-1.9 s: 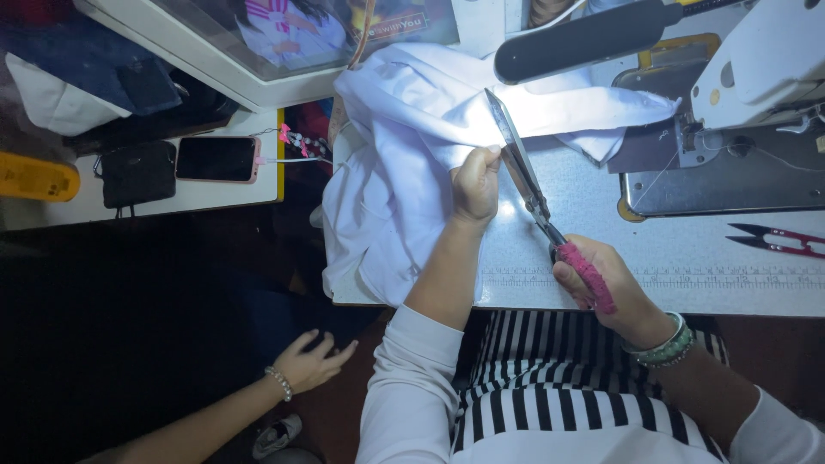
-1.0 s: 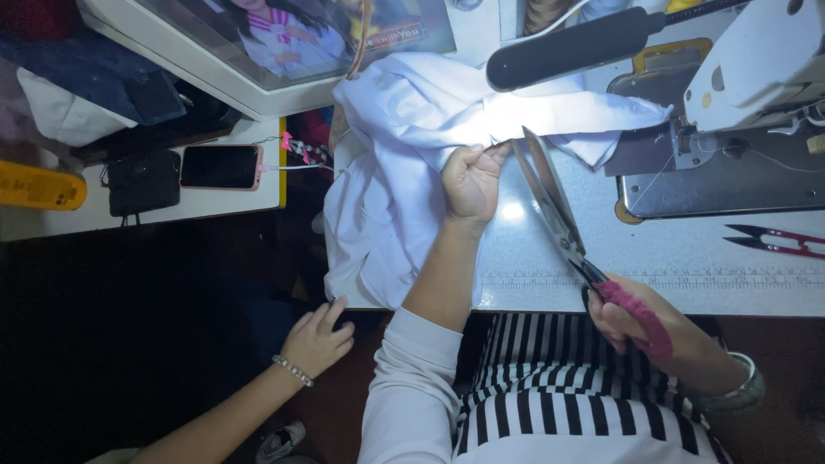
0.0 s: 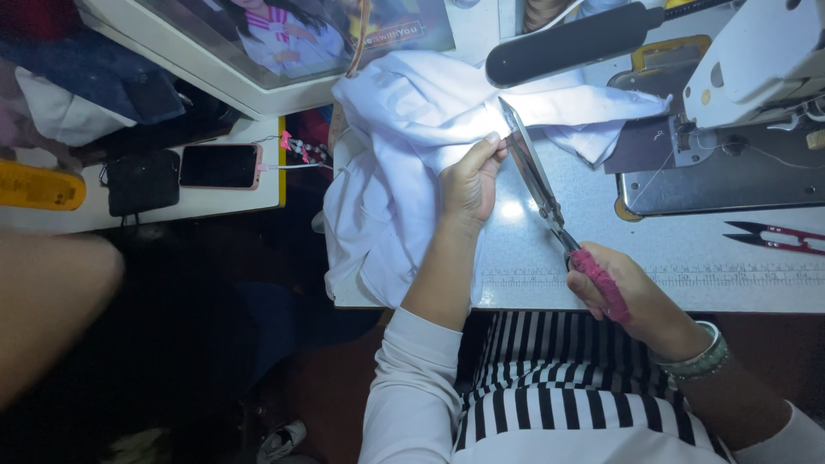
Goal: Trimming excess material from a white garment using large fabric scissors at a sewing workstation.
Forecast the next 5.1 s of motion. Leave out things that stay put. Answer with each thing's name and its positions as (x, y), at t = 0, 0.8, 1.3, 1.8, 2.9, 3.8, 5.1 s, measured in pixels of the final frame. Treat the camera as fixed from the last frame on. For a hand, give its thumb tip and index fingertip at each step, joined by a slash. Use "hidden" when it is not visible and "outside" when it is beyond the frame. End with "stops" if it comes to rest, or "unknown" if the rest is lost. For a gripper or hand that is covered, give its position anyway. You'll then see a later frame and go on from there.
white garment: (412, 155) (411, 154) (413, 152) (414, 151) (379, 195) (246, 310) (489, 214)
large pink-handled fabric scissors: (559, 232) (554, 223) (555, 221) (566, 228) outside outside outside
left hand: (497, 137)/(496, 133) (503, 143)/(498, 144) (502, 142)/(497, 142) (493, 140)/(493, 141) (231, 153)/(275, 70) (176, 72)/(214, 47) (430, 176)/(427, 169)
right hand: (567, 276)/(579, 290) (551, 262)/(572, 282) (553, 256)/(575, 281) (574, 270)/(584, 291) (824, 182)/outside (580, 311)/(563, 254) (632, 162)/(612, 167)

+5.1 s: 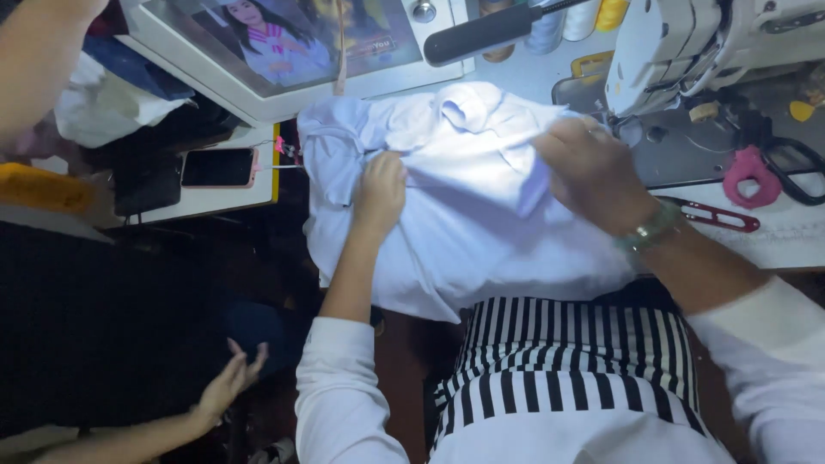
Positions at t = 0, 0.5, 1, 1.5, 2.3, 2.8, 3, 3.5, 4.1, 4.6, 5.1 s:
white garment: (454, 200) (453, 190) (460, 184) (459, 184) (455, 183) (453, 187) (447, 184) (447, 185) (448, 179) stops
small red thread snips: (712, 215) (712, 215) (712, 215) (639, 204) (529, 187) (519, 168) (488, 165) (475, 172) (497, 228) (534, 216) (579, 203)
left hand: (404, 172)/(402, 166) (450, 162)/(448, 131) (513, 179)/(498, 185) (505, 207)/(512, 203) (511, 200)/(516, 198) (514, 208)/(508, 208) (493, 210)/(493, 214) (488, 239)/(486, 247) (489, 246)/(486, 245) (482, 246)/(482, 248) (490, 258)/(472, 222)
right hand: (564, 146)/(547, 150) (565, 244)/(592, 224) (654, 221)/(662, 202) (608, 199)/(600, 194) (547, 184)/(549, 197) (509, 185)/(507, 174) (479, 176)/(473, 167) (464, 184)/(455, 169) (504, 221)/(502, 221) (529, 226)/(523, 202) (497, 250)/(498, 233)

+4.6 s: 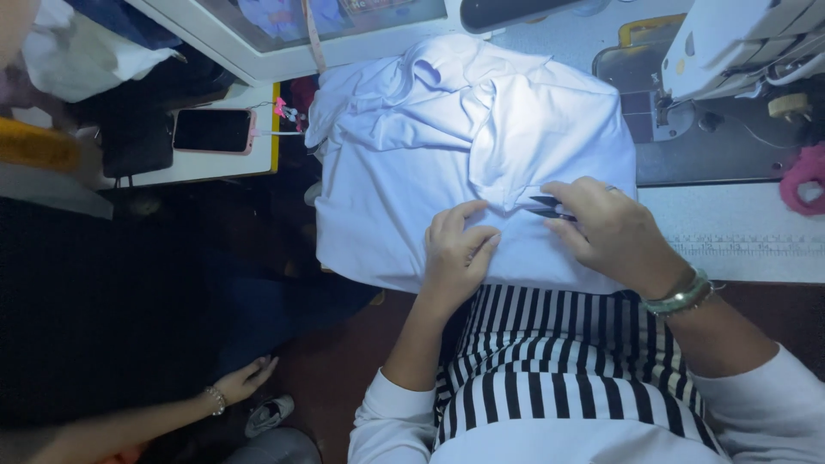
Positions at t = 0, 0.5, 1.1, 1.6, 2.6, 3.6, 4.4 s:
white garment: (464, 162) (468, 162) (480, 173) (480, 173) (488, 183) (491, 194) (399, 189)
small red thread snips: (557, 209) outside stops
left hand: (496, 237)/(496, 239) (503, 250)/(486, 210) (487, 261)/(472, 218) (473, 250)/(457, 211) (478, 219)/(482, 167) (444, 119)/(466, 115) outside
right hand: (551, 219)/(546, 192) (512, 242)/(514, 223) (792, 243)/(788, 251) outside unknown

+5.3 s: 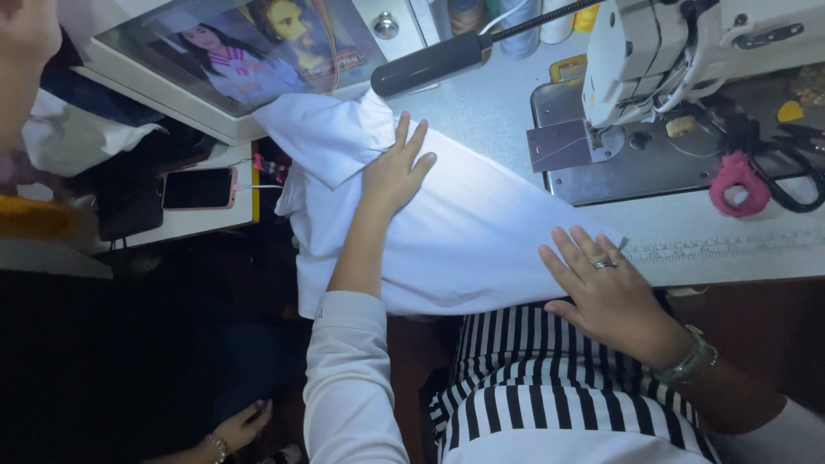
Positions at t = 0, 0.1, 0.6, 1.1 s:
left hand: (434, 155)/(426, 125) (442, 155)/(434, 124) (444, 151)/(439, 113) (501, 263)/(504, 264)
right hand: (544, 305)/(541, 251) (548, 308)/(547, 256) (572, 291)/(579, 231) (649, 362)/(620, 335)

